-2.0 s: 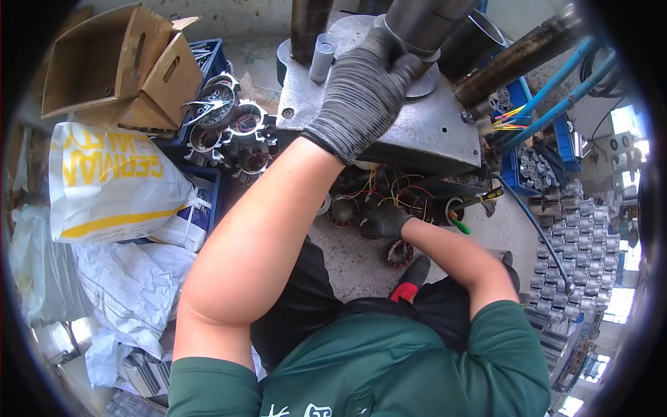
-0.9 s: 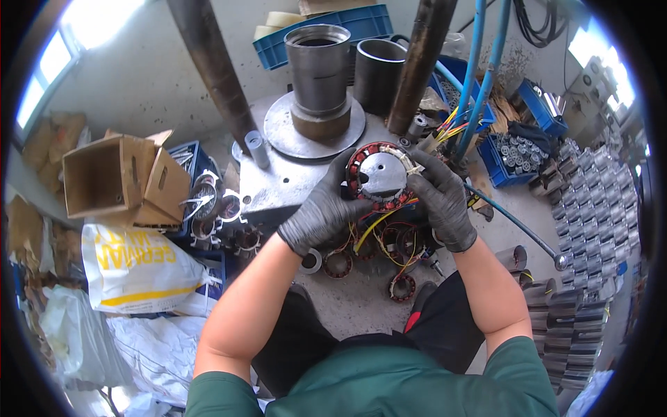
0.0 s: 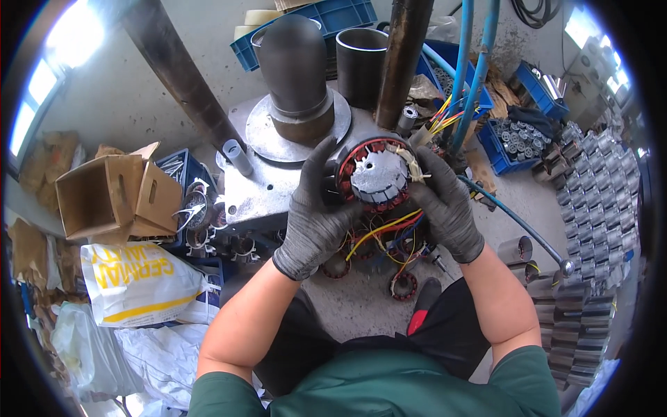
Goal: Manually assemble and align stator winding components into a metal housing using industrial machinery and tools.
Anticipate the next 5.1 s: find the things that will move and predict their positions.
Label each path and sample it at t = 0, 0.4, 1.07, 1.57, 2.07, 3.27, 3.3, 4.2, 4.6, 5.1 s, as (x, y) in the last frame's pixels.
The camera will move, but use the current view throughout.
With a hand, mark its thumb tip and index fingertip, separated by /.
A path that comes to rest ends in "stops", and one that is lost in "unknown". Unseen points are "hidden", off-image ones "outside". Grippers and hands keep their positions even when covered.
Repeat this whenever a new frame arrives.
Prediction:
wound stator ring with colored leads: (377, 174) (374, 182) (386, 186) (384, 177) (356, 164) (360, 168) (362, 167) stops
metal file with black and yellow handle: hidden hidden hidden hidden hidden hidden hidden (436, 237) (404, 236) (400, 244)
left hand: (367, 209)/(331, 140) (345, 195)/(354, 166) (338, 167)/(371, 177) (371, 201)/(363, 167) (347, 180)/(337, 148) (345, 187)/(337, 149) (346, 187)/(338, 149) (350, 189)/(342, 139) (359, 191)/(340, 142) (353, 191)/(339, 152)
right hand: (412, 187)/(419, 148) (413, 182)/(416, 141) (399, 195)/(406, 159) (394, 190)/(404, 149) (442, 212)/(442, 210) (448, 218)/(449, 217) (449, 220)/(451, 219) (437, 254)/(435, 229) (397, 232)/(387, 213) (380, 228)/(375, 211)

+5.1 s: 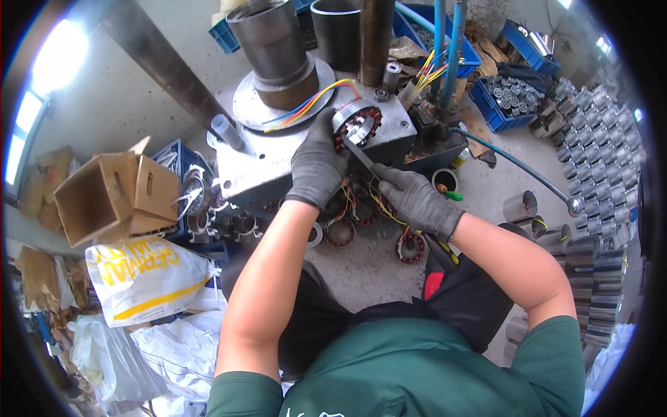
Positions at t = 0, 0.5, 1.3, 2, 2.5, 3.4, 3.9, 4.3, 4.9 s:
wound stator ring with colored leads: (356, 124) (362, 121) (362, 119) (366, 115) (368, 110) (368, 110) stops
metal file with black and yellow handle: (399, 196) (404, 191) (421, 190) (402, 183) (412, 182) (399, 172) (395, 174) (390, 175) (418, 188)
left hand: (346, 149)/(328, 113) (348, 145)/(334, 109) (350, 143)/(337, 105) (352, 142)/(341, 104) (359, 138)/(343, 103) (357, 136)/(341, 119) (355, 138)/(338, 118) (353, 134)/(335, 115) (348, 134)/(336, 119)
right hand: (378, 183)/(370, 166) (390, 185)/(385, 167) (415, 193)/(409, 165) (382, 170)/(379, 150) (399, 173)/(393, 151) (375, 154)/(372, 138) (371, 154)/(371, 137) (368, 155)/(365, 137) (408, 186)/(401, 162)

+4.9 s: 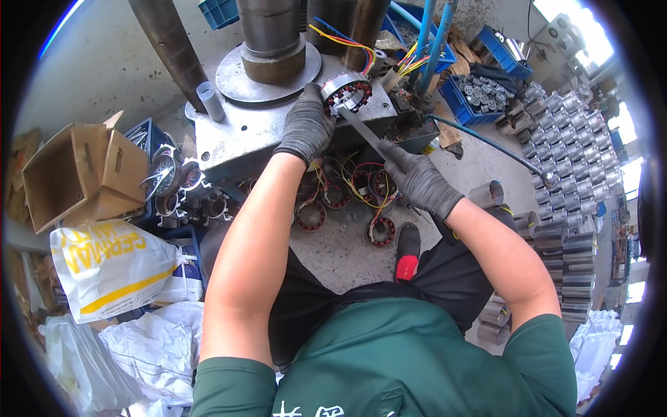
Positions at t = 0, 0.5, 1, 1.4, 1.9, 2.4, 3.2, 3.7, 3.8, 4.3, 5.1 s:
metal file with black and yellow handle: (397, 167) (390, 172) (381, 168) (390, 174) (384, 156) (375, 151) (381, 146) (377, 152) (372, 158) (372, 160) (391, 166)
right hand: (388, 164)/(381, 141) (378, 164)/(373, 141) (364, 153)/(360, 132) (380, 172)/(375, 151) (370, 145)/(366, 124) (356, 132)/(353, 116) (368, 135)/(362, 114) (352, 129)/(348, 116) (352, 134)/(347, 124) (348, 136)/(346, 119) (383, 167)/(375, 145)

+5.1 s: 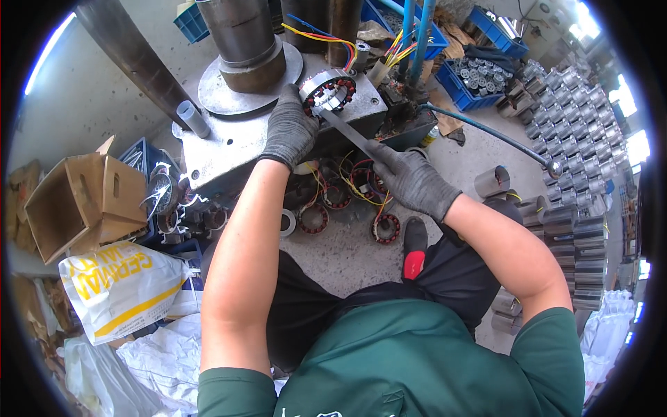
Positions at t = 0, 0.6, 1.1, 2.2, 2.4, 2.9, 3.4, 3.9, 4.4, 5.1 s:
wound stator ring with colored leads: (327, 93) (331, 94) (330, 93) (325, 117) (313, 121) (342, 117) (357, 109) (360, 127) (370, 125) (361, 131)
metal file with black and yellow handle: (388, 165) (367, 162) (452, 201) hidden hidden hidden hidden hidden hidden hidden
left hand: (316, 109)/(301, 96) (323, 117)/(303, 98) (319, 118)/(305, 97) (323, 122)/(307, 98) (340, 119)/(329, 106) (326, 119)/(313, 101) (373, 143)/(349, 106) (316, 106)/(319, 105) (338, 122)/(345, 108) (348, 131)/(351, 117)
right hand: (379, 167)/(369, 144) (341, 139)/(337, 121) (440, 178)/(437, 183) (355, 149)/(349, 108) (337, 160)/(343, 119) (375, 123)/(359, 120) (376, 103)/(345, 107) (394, 96)/(347, 102) (401, 84)/(357, 97) (387, 101)/(354, 116)

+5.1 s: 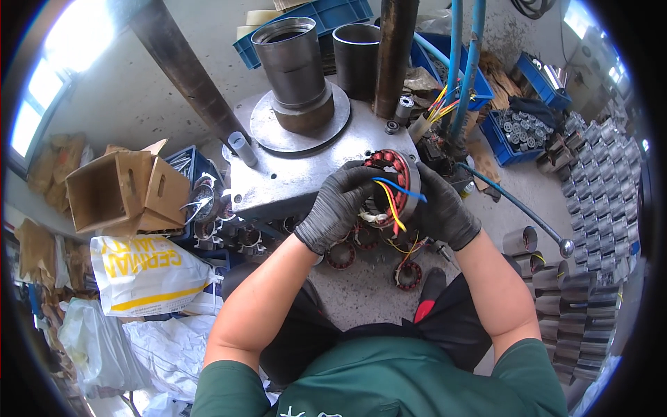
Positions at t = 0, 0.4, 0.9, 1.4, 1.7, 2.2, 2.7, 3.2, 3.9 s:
wound stator ring with colored leads: (390, 190) (402, 193) (412, 189) (398, 180) (399, 181) (391, 190) (387, 159) (269, 14) (276, 27)
left hand: (378, 188)/(383, 174) (392, 196)/(397, 187) (399, 239)/(401, 190) (396, 228)/(386, 190) (396, 230)/(386, 194) (397, 230)/(385, 207) (371, 183)/(373, 142) (281, 24)/(273, 22) (280, 43)/(273, 38)
right hand: (416, 166)/(386, 174) (386, 185)/(396, 155) (398, 193)/(394, 174) (417, 183)/(403, 148) (405, 212)/(420, 133) (390, 229)/(403, 149) (386, 203)/(415, 125) (388, 182)/(393, 152) (369, 210)/(368, 180)

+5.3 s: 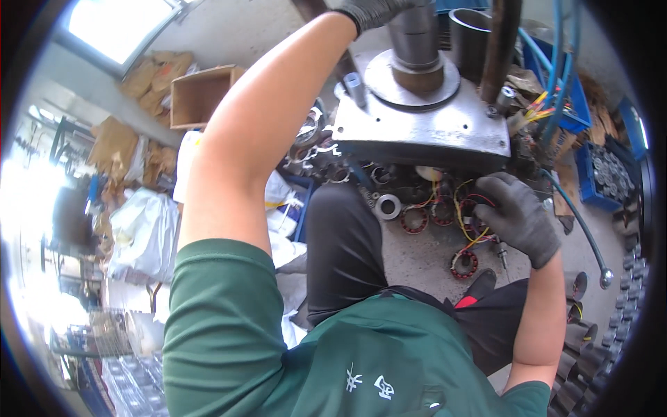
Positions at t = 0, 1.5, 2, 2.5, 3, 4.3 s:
white woven sack of housings: (287, 313) (243, 341) (247, 345) (245, 340) (233, 331) (233, 331)
paper-wrapped finned aluminum housing: hidden hidden hidden hidden (268, 342) (316, 213)
left hand: (409, 19)/outside (295, 336)/(287, 329) (311, 353)/(306, 347) (330, 344)/(325, 338) (270, 341)/(271, 346) (304, 235)/(309, 211)
right hand: (484, 211)/(484, 186) (508, 205)/(502, 197) (506, 214)/(502, 211) (503, 214)/(499, 209) (510, 211)/(503, 202) (311, 186)/(320, 187)

